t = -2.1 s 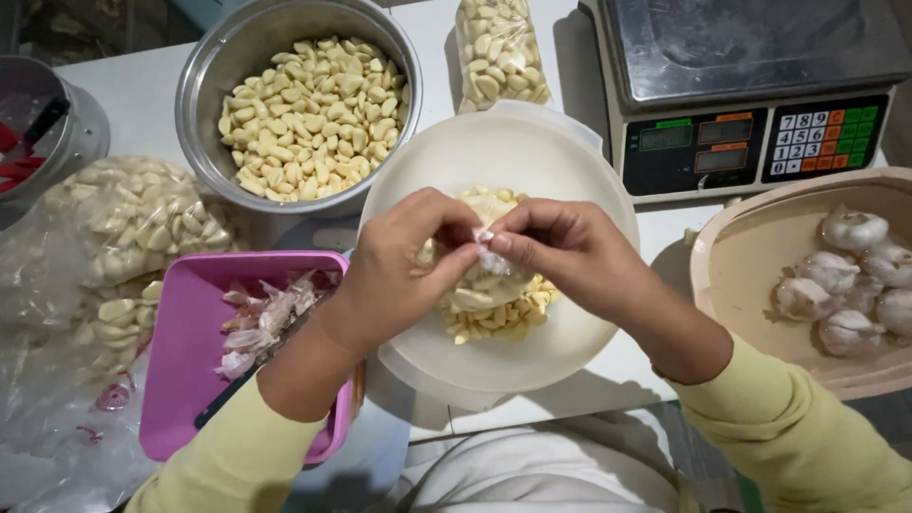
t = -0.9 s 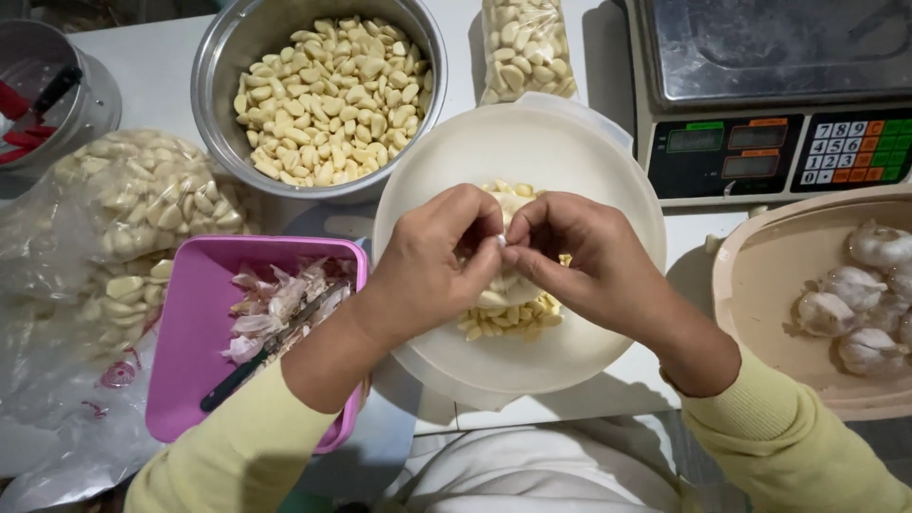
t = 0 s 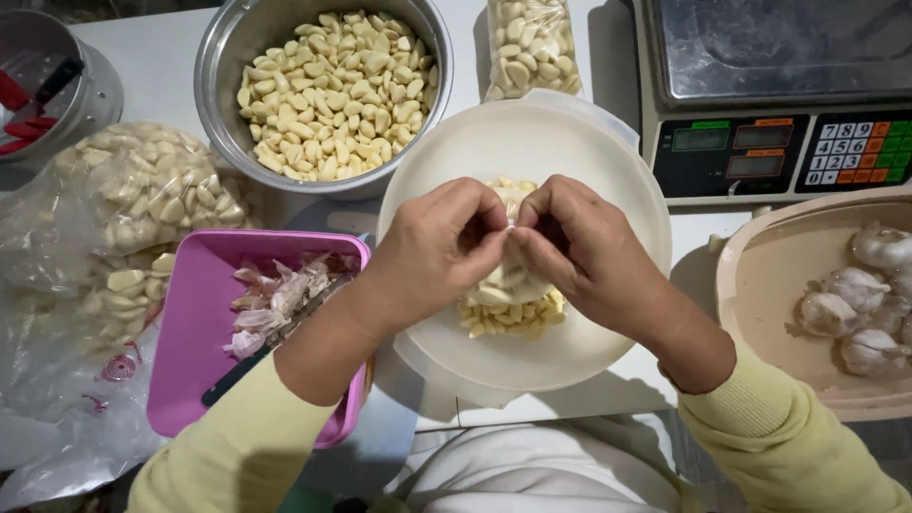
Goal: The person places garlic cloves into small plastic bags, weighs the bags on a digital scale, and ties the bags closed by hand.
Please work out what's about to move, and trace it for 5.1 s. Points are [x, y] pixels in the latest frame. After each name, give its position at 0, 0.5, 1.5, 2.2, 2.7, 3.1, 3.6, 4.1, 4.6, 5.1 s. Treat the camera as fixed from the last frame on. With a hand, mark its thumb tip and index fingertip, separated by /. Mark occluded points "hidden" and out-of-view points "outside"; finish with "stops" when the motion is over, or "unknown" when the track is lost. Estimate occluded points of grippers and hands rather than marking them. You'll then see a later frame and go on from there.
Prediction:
large clear bag of peeled garlic: [509, 261] [514, 264] [516, 265] [517, 267] [514, 264] [508, 261] [479, 251] [510, 206] [516, 213] [654, 101]
left hand: [507, 230]/[500, 231] [507, 228]/[500, 235] [502, 236]/[510, 242] [506, 227]/[525, 217] [504, 232]/[518, 230] [485, 231]/[503, 221] [437, 162]/[468, 176] [451, 160]/[439, 115] [524, 258]/[478, 152] [479, 207]/[447, 132]
right hand: [518, 227]/[524, 227] [517, 221]/[506, 213] [523, 226]/[519, 219] [530, 221]/[517, 217] [537, 214]/[525, 212] [519, 239]/[521, 192] [513, 297]/[489, 185] [513, 223]/[500, 199] [513, 255]/[522, 181] [707, 80]/[647, 108]

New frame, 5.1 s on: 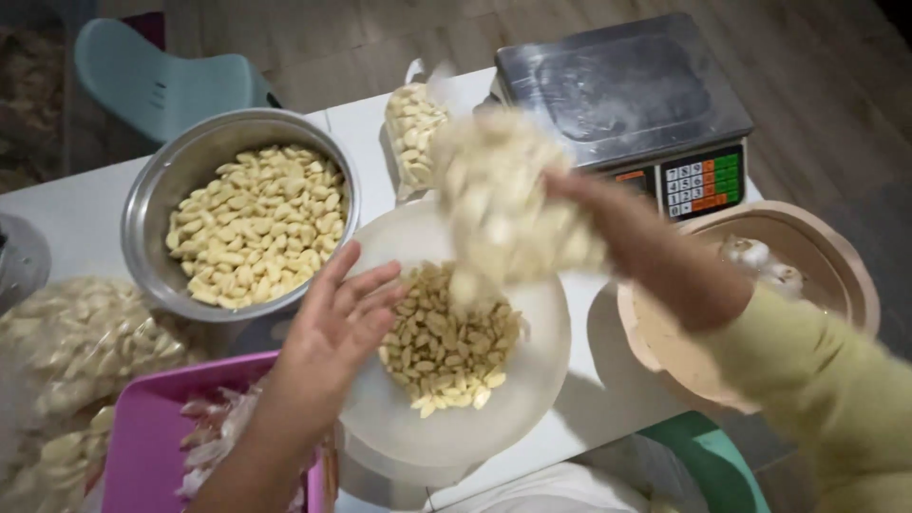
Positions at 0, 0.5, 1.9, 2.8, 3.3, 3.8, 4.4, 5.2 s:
large clear bag of peeled garlic: [510, 200] [618, 85] [624, 90] [610, 93] stops
left hand: [387, 313]/[356, 248] [369, 309]/[353, 254] [380, 333]/[375, 269] [400, 329]/[392, 266] [406, 334]/[396, 270] [404, 339]/[396, 275] [401, 339]/[399, 278] [404, 341]/[402, 280]
right hand: [539, 183]/[509, 203] [619, 67]/[613, 89] [664, 63]/[666, 68] [605, 93]/[626, 105] [598, 87]/[613, 93] [599, 89]/[606, 89] [604, 77]/[606, 86] [609, 76]/[621, 68]

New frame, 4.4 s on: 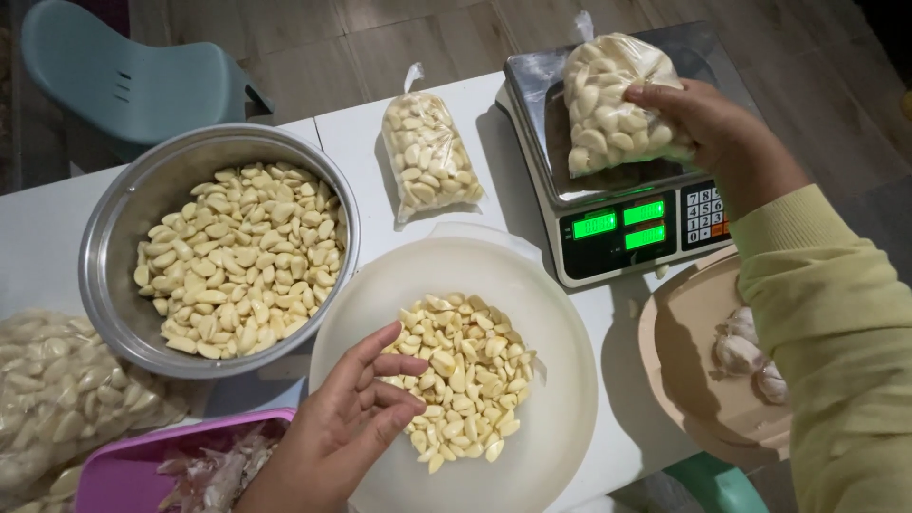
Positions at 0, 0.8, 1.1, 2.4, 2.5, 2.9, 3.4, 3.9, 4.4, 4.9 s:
large clear bag of peeled garlic: [623, 105] [625, 103] [626, 99] [657, 122] stops
left hand: [406, 407]/[401, 328] [410, 409]/[404, 330] [411, 409]/[406, 330] [415, 404]/[408, 323] [411, 403]/[409, 326] [446, 480]/[460, 406] outside/[487, 466] [470, 474]/[466, 443] stops
right hand: [626, 95]/[625, 102] [633, 95]/[643, 84] [655, 66]/[652, 31] [686, 275]/[641, 252] [686, 396]/[620, 353] [576, 477]/[545, 451] [582, 479]/[545, 460] [575, 485]/[536, 461] stops

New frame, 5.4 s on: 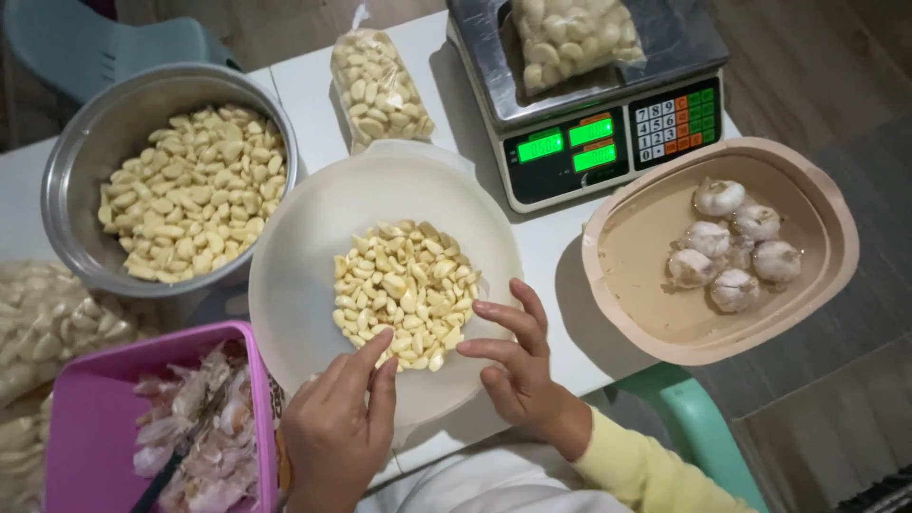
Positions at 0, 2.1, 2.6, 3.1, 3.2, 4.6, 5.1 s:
left hand: [391, 363]/[390, 336] [394, 367]/[392, 339] [391, 367]/[390, 340] [390, 368]/[390, 341] [391, 368]/[391, 341] outside outside

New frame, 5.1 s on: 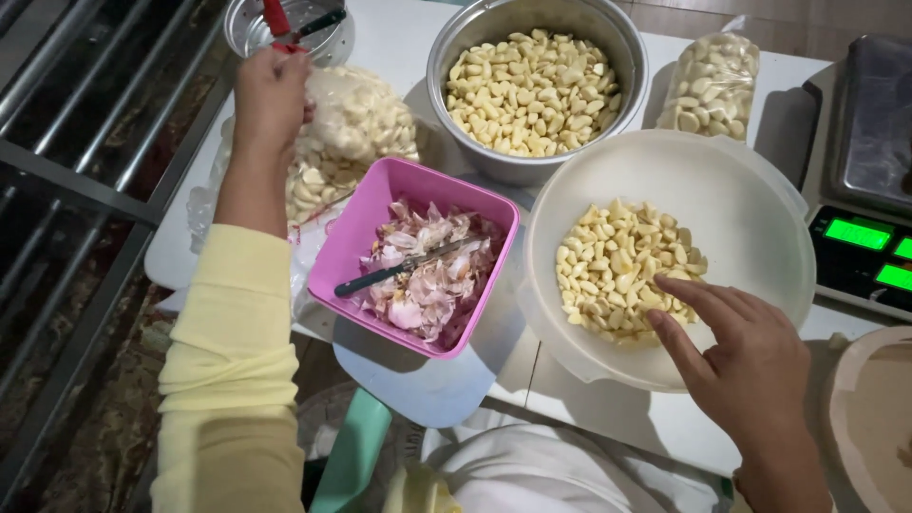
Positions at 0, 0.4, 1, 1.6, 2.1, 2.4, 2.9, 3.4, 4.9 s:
small partly filled bag of garlic: [356, 114] [389, 105] [617, 173] [643, 291] [640, 292] [653, 291] [667, 287] [669, 292] [606, 245]
left hand: [299, 54]/[305, 70] outside outside [689, 197]/[666, 216] [720, 194]/[691, 204] [715, 187]/[680, 194] [741, 191]/[718, 173] [762, 293]/[745, 215] [700, 363]/[831, 347]
right hand: [654, 316]/[662, 285] [655, 316]/[661, 289] [705, 280]/[772, 229] [735, 267]/[736, 272] [709, 271]/[731, 275] [745, 270]/[764, 268] [825, 239]/[878, 215] [847, 238]/[905, 222] [655, 326]/[634, 282]

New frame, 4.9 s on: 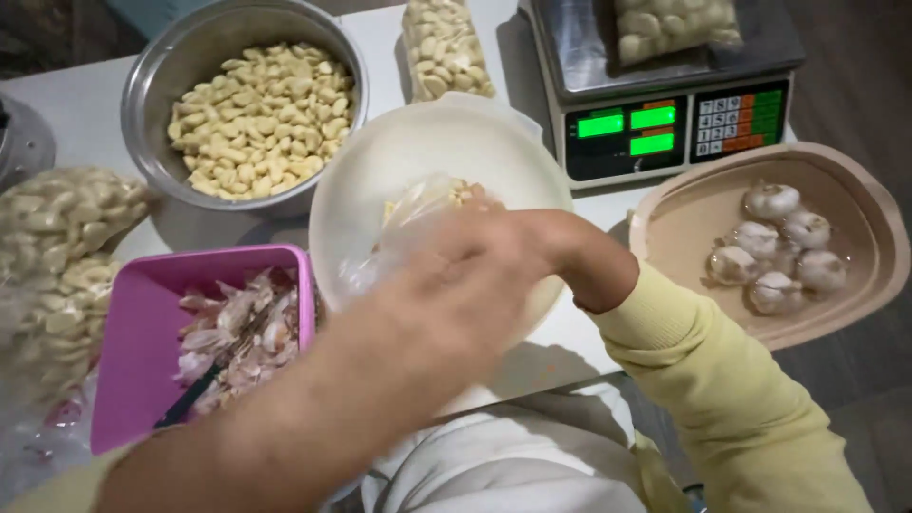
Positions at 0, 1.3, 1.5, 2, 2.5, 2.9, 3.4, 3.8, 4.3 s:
small partly filled bag of garlic: [428, 221] [450, 287] [436, 295] [429, 295] [429, 288] [424, 288] [434, 282] [439, 283] [448, 285]
left hand: [460, 331]/[541, 263] [387, 273]/[373, 289] [417, 266]/[442, 280] [404, 269]/[396, 280] [412, 208]/[408, 247] [409, 194]/[393, 222] [417, 244]/[417, 239] [409, 262]/[411, 265] [427, 264]/[428, 252]
right hand: [481, 281]/[449, 251] [413, 266]/[405, 278] [403, 276]/[364, 268] [410, 270]/[409, 273] [413, 228]/[403, 247] [408, 243]/[426, 239] [428, 246]/[434, 254] [444, 245]/[438, 252] [444, 241]/[437, 243]

